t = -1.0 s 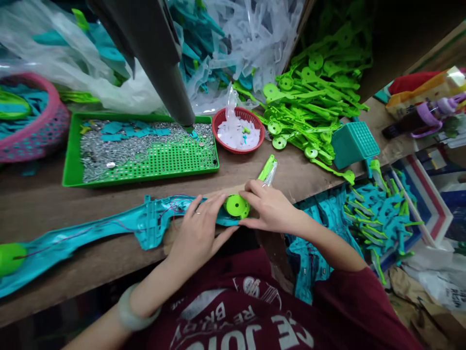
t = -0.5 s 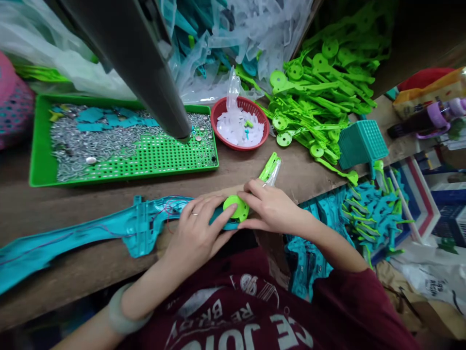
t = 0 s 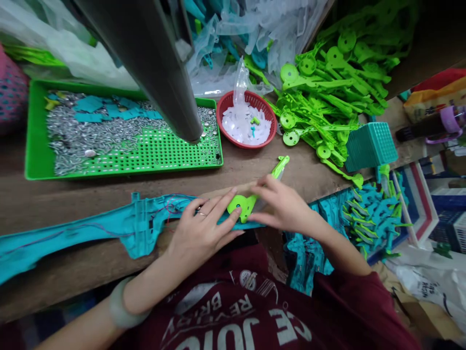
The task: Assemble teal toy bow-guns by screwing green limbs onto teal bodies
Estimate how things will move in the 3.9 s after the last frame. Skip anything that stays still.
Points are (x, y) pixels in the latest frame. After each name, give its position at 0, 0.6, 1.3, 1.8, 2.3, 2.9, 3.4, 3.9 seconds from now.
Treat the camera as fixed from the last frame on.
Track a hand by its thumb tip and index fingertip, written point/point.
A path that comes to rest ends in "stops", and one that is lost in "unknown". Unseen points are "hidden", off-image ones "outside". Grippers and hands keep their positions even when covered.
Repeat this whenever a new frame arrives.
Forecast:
green bow limb with clear blade: (256, 195) (279, 215) (259, 204) (196, 229) (240, 205) (233, 207) (242, 204) (212, 212)
gray electric screwdriver: (151, 60) (151, 60) (151, 60) outside (206, 64) (397, 78) (335, 147) (337, 108)
left hand: (240, 227)/(238, 214) (255, 223)/(250, 205) (266, 204)/(265, 198) (165, 151)/(178, 155) (222, 249)/(238, 228) (202, 250)/(221, 224) (203, 249)/(221, 224) (189, 203)/(196, 170)
right hand: (253, 209)/(255, 186) (298, 167)/(292, 167) (296, 157)/(300, 160) (52, 67)/(79, 30) (127, 77)/(160, 75) (277, 78)/(291, 66) (291, 144)/(300, 136) (230, 116)/(216, 105)

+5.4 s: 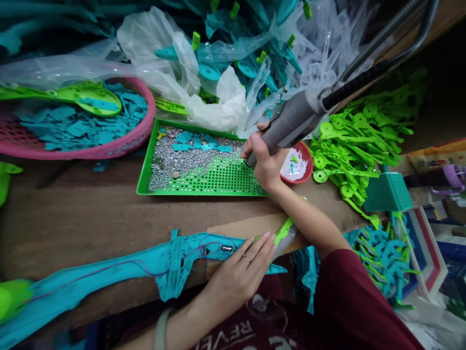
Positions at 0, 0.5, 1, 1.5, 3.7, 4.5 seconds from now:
gray electric screwdriver: (289, 124) (287, 122) (386, 190) (369, 191) (364, 228) (304, 136)
left hand: (260, 267)/(275, 247) (258, 267)/(275, 249) (256, 270)/(273, 247) (256, 269)/(273, 250) (265, 257)/(274, 241) (263, 257)/(273, 239)
right hand: (249, 133)/(249, 141) (257, 125)/(262, 125) (345, 184)/(349, 177) (330, 194)/(330, 183) (309, 230)/(304, 214) (257, 149)/(264, 138)

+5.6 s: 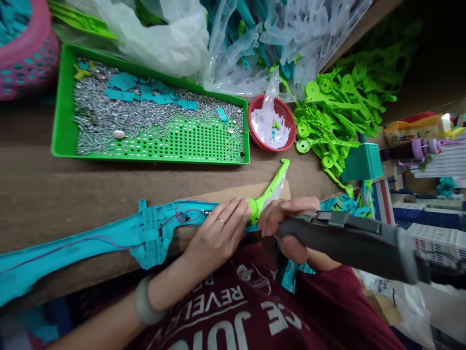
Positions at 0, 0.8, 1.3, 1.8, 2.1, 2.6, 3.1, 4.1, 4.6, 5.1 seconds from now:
green bow limb with clear blade: (268, 194) (260, 207) (269, 194) stops
teal bow body with one green limb attached: (148, 233) (148, 233) (151, 239) (131, 247) (134, 246) (129, 249) (133, 258) (139, 253) (126, 241) (130, 231)
left hand: (243, 225)/(250, 210) (234, 233)/(242, 214) (119, 250)/(144, 221) (104, 252)/(136, 221) (100, 253)/(133, 220) (100, 252)/(132, 221) (178, 217)/(178, 194) (142, 239)/(155, 230) (151, 241)/(156, 234) (154, 242)/(168, 229)
right hand: (285, 242)/(286, 209) (288, 202)/(277, 168) (181, 225)/(193, 220) (199, 167)/(194, 170) (190, 216)/(194, 216) (175, 202)/(184, 206) (189, 172)/(192, 161) (161, 234)/(159, 240) (171, 209)/(171, 214) (163, 211)/(171, 213)

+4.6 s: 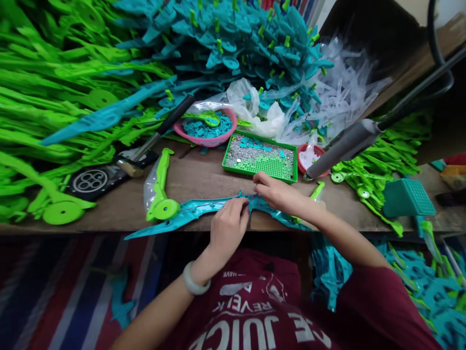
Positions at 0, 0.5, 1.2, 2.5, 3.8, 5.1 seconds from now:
left hand: (246, 208)/(248, 206) (245, 211)/(250, 208) (244, 209)/(249, 207) (245, 209)/(249, 210) (244, 218)/(254, 208) (243, 215)/(249, 211)
right hand: (259, 192)/(256, 197) (251, 196)/(253, 199) (254, 195)/(255, 201) (259, 209)/(257, 202) (265, 214)/(263, 212) (282, 210)/(280, 215)

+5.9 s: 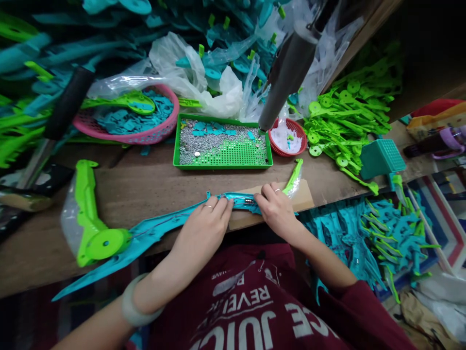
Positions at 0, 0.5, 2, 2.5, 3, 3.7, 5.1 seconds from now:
right hand: (259, 199)/(257, 203) (262, 201)/(258, 205) (264, 199)/(258, 201) (260, 209)/(256, 209) (260, 197)/(255, 197) (260, 202)/(259, 203) (264, 206)/(260, 206)

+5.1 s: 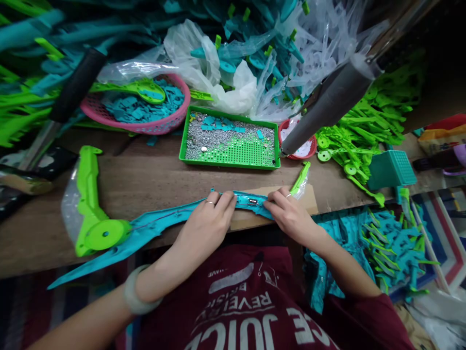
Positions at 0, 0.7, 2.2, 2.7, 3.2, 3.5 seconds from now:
left hand: (225, 211)/(234, 196) (225, 211)/(234, 197) (240, 211)/(246, 203) (252, 216)/(261, 208) (259, 213)/(257, 207) (262, 210)/(258, 206)
right hand: (268, 209)/(264, 209) (263, 206)/(263, 209) (261, 201)/(259, 207) (264, 199)/(263, 203) (265, 201)/(260, 206) (266, 205)/(261, 204)

